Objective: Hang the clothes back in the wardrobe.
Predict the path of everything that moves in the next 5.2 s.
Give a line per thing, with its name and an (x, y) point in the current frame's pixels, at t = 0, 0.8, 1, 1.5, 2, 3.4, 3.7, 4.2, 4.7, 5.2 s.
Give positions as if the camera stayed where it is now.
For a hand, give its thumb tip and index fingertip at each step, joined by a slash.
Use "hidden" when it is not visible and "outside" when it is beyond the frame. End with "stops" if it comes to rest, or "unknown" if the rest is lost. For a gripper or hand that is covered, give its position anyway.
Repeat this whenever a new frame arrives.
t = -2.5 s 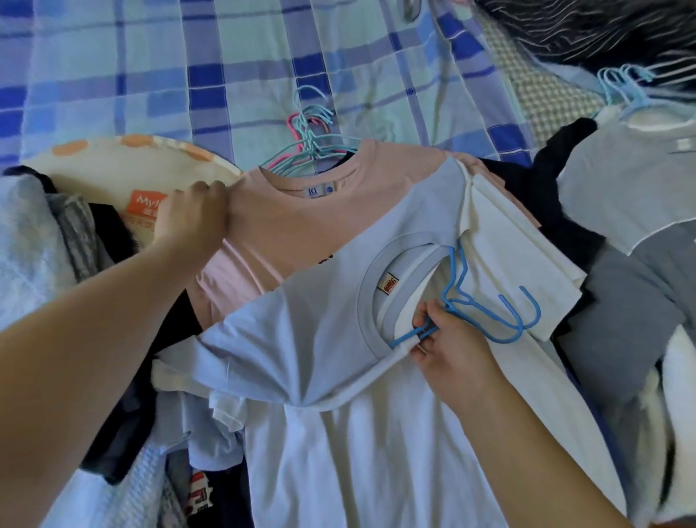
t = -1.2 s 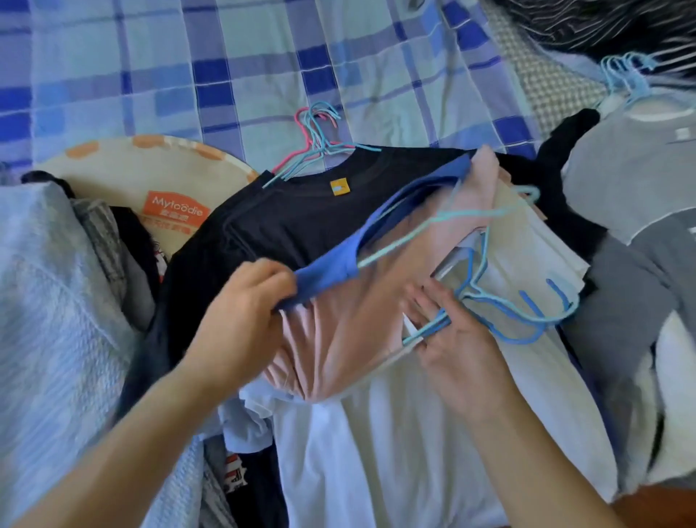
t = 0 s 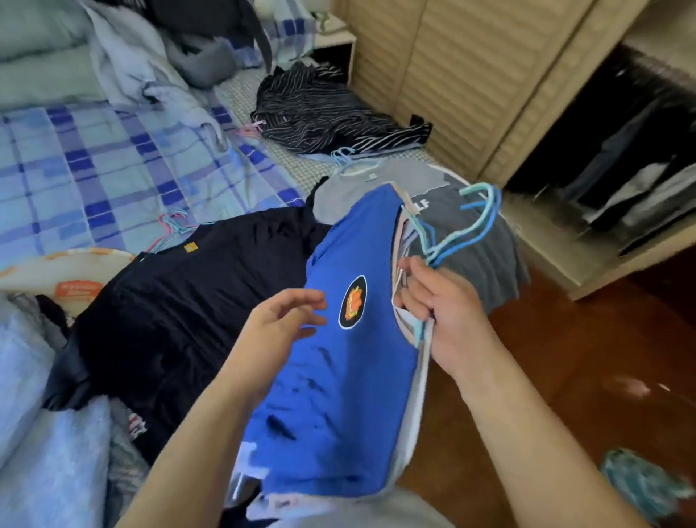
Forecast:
white T-shirt on hanger: (411, 435) outside outside outside outside outside outside outside outside outside
light blue printed T-shirt on hanger: (252, 463) hidden outside outside outside outside outside outside outside outside
pink T-shirt on hanger: (294, 502) outside outside outside outside outside outside outside outside outside
royal blue T-shirt with oval patch on hanger: (337, 370) outside outside outside outside outside outside outside outside outside
left hand: (304, 315)/(323, 301) outside outside outside outside outside outside outside outside outside
right hand: (403, 263)/(395, 273) outside outside outside outside outside outside outside outside outside

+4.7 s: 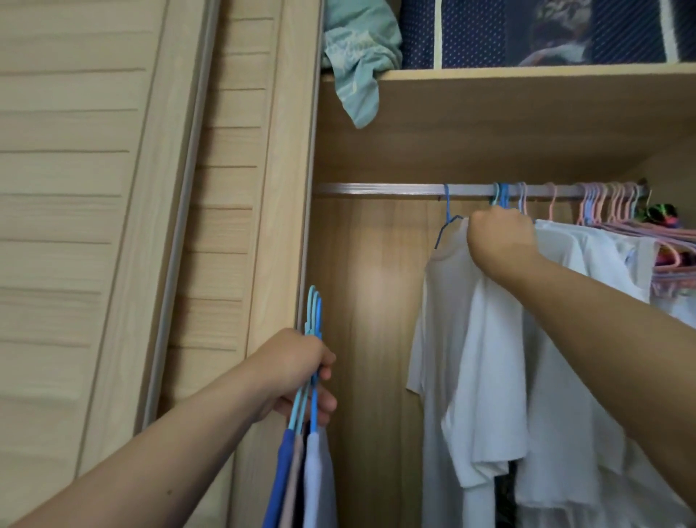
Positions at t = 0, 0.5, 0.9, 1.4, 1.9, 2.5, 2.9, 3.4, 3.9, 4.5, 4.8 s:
white T-shirt on hanger: (468, 381) (670, 412) stops
light blue printed T-shirt on hanger: (319, 484) (359, 495) (380, 522) (478, 527) (463, 442) (426, 372) (484, 378) (613, 459) stops
pink T-shirt on hanger: (293, 484) (350, 513) outside (423, 517) (375, 514) (343, 503) (343, 507) (381, 524) outside (492, 495) (447, 381)
royal blue T-shirt with oval patch on hanger: (278, 484) (316, 495) (322, 510) (350, 500) (329, 504) (313, 498) (312, 501) (331, 508) (333, 516) (355, 515) (341, 509)
left hand: (329, 363)/(325, 383) (331, 357)/(326, 371) (334, 353)/(327, 374) (339, 352)/(333, 363) (339, 359)/(334, 369) (341, 359)/(334, 369) (339, 360)/(333, 369) (340, 351)/(335, 363) (323, 362)/(333, 367) (329, 354)/(339, 357) (332, 361)/(344, 368)
right hand: (492, 226)/(487, 227) (448, 264)/(447, 268) (338, 451)/(343, 457) (409, 452)/(386, 427) (485, 307)/(486, 305) (466, 227)/(464, 221) (557, 231)/(557, 232) (411, 338)/(409, 363) (390, 460)/(369, 423) (484, 392)/(469, 382) (479, 236)/(462, 222)

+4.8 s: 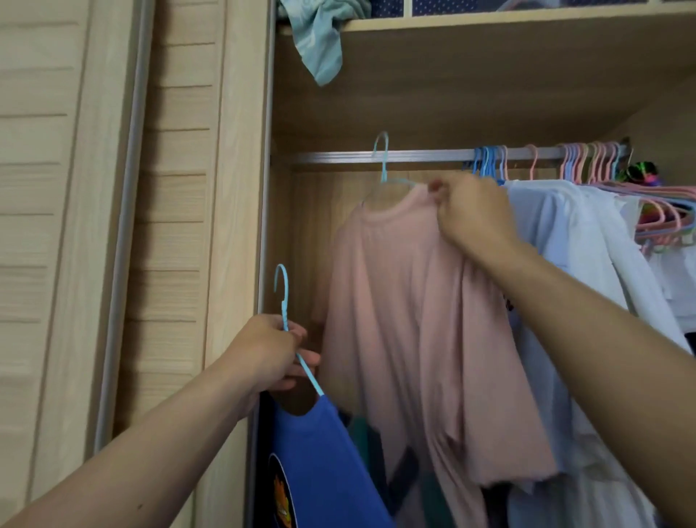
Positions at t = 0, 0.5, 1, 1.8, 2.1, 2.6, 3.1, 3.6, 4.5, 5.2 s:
pink T-shirt on hanger: (424, 348) (452, 330) (532, 382) (532, 382) (532, 382) (532, 382) (532, 382) (532, 382) hidden hidden
royal blue T-shirt with oval patch on hanger: (321, 474) (307, 464) (331, 479) (406, 447) (394, 349) (453, 345) (456, 365) (456, 365) hidden hidden
left hand: (296, 328)/(309, 334) (292, 330)/(305, 331) (297, 325)/(306, 337) (282, 294)/(285, 253) (268, 295)/(240, 225) (266, 295)/(239, 224) (267, 296)/(239, 231) outside unknown
right hand: (447, 196)/(431, 183) (498, 192)/(500, 187) (371, 272)/(384, 299) (444, 319)/(423, 301) (448, 176)/(438, 167) (520, 192)/(525, 188) (449, 243)/(447, 240) outside unknown

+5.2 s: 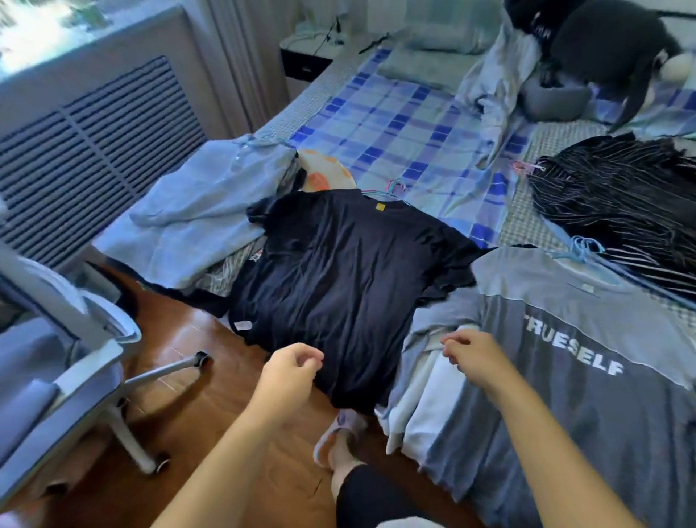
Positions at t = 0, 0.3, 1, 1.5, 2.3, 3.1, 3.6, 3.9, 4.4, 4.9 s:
black T-shirt with yellow tag on blue hanger: (343, 283) (343, 283) (343, 283) (357, 274) (344, 312) (319, 334) (308, 344) (306, 341) (306, 340) (291, 341)
black T-shirt with white label on blue hanger: hidden hidden hidden hidden (370, 208) (340, 220) (335, 246) (335, 246) (359, 236) (356, 255)
black T-shirt with red-and-white tag on blue hanger: hidden hidden hidden hidden hidden (347, 203) (352, 221) (352, 221) (331, 224) (329, 242)
left hand: (312, 363)/(326, 360) (267, 296)/(275, 297) (327, 194)/(332, 191) (337, 194)/(342, 190) (340, 204)/(345, 201) (324, 248)/(348, 242) (339, 192)/(343, 189) (341, 191)/(346, 188) (324, 252)/(348, 245) (337, 198)/(343, 189)
right hand: (449, 350)/(438, 349) (379, 274)/(374, 280) (356, 263)/(369, 253) (364, 259)/(370, 257) (377, 265)/(367, 272) (367, 241)/(372, 240) (372, 265)/(366, 263) (371, 264)/(367, 263) (371, 243)/(373, 245) (372, 262)/(371, 264)

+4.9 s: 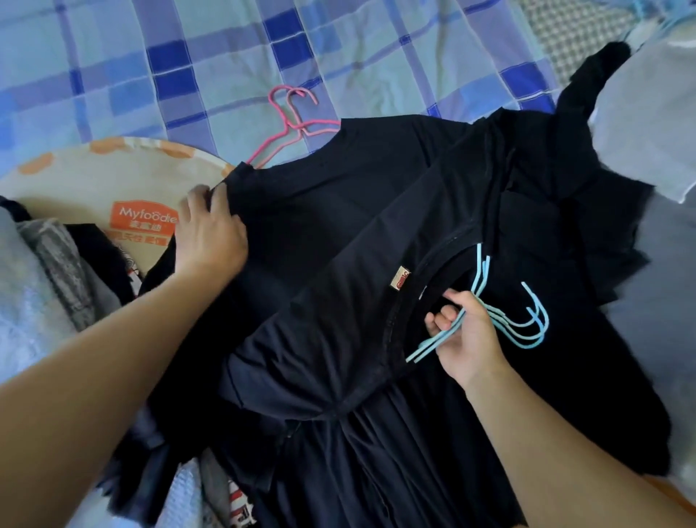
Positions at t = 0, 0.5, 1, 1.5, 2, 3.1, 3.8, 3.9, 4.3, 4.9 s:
black T-shirt with yellow tag on blue hanger: (391, 468) (387, 457) (397, 456) (380, 465) (369, 467) (406, 505) hidden hidden hidden hidden
black T-shirt with white label on blue hanger: (419, 310) (414, 308) (422, 308) (412, 315) (412, 315) (438, 460) hidden hidden hidden hidden
black T-shirt with red-and-white tag on blue hanger: (332, 327) (332, 326) (361, 335) (327, 337) (343, 343) (413, 429) hidden hidden hidden hidden
black printed T-shirt on pink hanger: (304, 223) (296, 225) (354, 269) (305, 242) (328, 281) (379, 343) hidden hidden hidden hidden
left hand: (231, 223)/(219, 192) (207, 195)/(207, 180) (301, 299)/(318, 263) (250, 245)/(268, 232) (295, 298)/(309, 277) (349, 390)/(380, 363) unknown
right hand: (445, 292)/(449, 297) (442, 290)/(443, 292) (448, 286)/(446, 290) (445, 288)/(444, 292) (443, 287)/(444, 293) (471, 280)/(496, 313) unknown

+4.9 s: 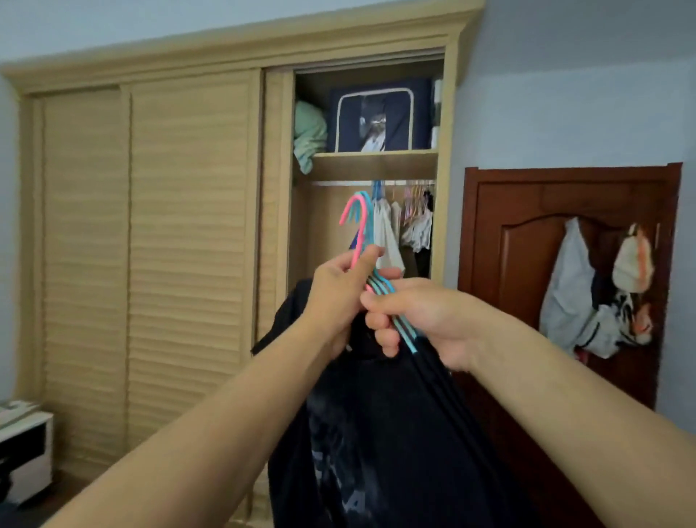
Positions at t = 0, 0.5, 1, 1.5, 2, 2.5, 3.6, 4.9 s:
black T-shirt with yellow tag on blue hanger: (468, 419) (430, 341) (389, 306) (351, 299) (328, 297) (327, 301) (347, 262) (345, 245)
black T-shirt with white label on blue hanger: (451, 419) hidden hidden hidden hidden (323, 301) (340, 260) hidden
black T-shirt with red-and-white tag on blue hanger: (430, 419) (415, 337) (382, 310) (345, 302) (319, 300) (319, 305) (334, 260) hidden
black printed T-shirt on pink hanger: (370, 446) (373, 342) (352, 311) (325, 302) (303, 300) (303, 308) (313, 278) (290, 255)
left hand: (373, 249)/(384, 257) (387, 273)/(373, 287) (353, 263)/(360, 265) (329, 264)/(333, 264) (312, 259)/(316, 260) (315, 249)/(320, 250) (311, 225)/(314, 223) (293, 230)/(292, 210)
right hand: (360, 297)/(364, 302) (383, 289)/(381, 299) (361, 276)/(357, 283) (334, 277)/(332, 283) (316, 274)/(314, 279) (312, 273)/(309, 281) (341, 256)/(337, 256) (353, 205)/(356, 200)

